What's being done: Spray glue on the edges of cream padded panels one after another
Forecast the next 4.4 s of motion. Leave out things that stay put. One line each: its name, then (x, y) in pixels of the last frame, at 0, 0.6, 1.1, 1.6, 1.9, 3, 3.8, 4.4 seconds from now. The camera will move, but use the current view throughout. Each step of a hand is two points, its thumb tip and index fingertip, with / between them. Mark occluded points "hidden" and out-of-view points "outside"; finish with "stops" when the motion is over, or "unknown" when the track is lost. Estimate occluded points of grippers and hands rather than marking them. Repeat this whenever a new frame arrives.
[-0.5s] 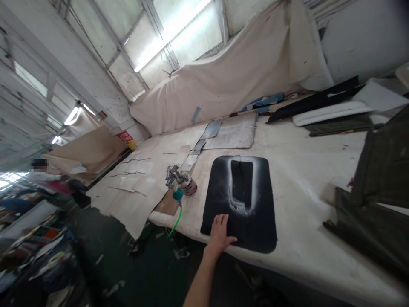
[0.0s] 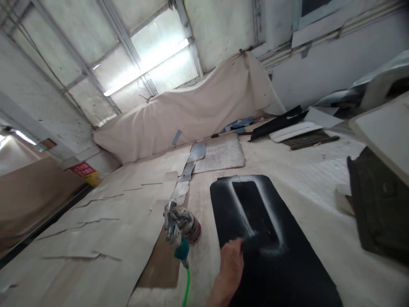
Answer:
black masking template with cutout: (272, 252) (203, 154) (222, 166) (222, 166) (222, 167) (238, 231) (247, 247) (246, 244)
cream padded panel with olive fabric: hidden (254, 212) (248, 206) (250, 205) (251, 206) (254, 209) (252, 211) (248, 209)
left hand: (237, 243)/(241, 237) (187, 135)/(188, 137) (190, 137)/(191, 138) (191, 140)/(192, 140) (191, 140)/(192, 141) (212, 205)/(220, 197) (227, 263)/(231, 267) (240, 275)/(241, 277)

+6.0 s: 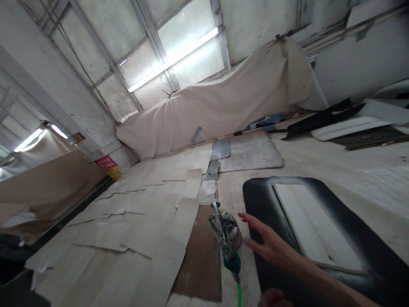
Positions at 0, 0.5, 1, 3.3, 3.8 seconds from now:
black masking template with cutout: hidden hidden (299, 247) (289, 236) (293, 232)
cream padded panel with olive fabric: (314, 226) (310, 216) (311, 223) (305, 218) (306, 215)
right hand: (248, 235)/(241, 213) (285, 217)/(278, 203) (364, 222)/(360, 212) (289, 207)/(287, 194) (287, 203)/(283, 202)

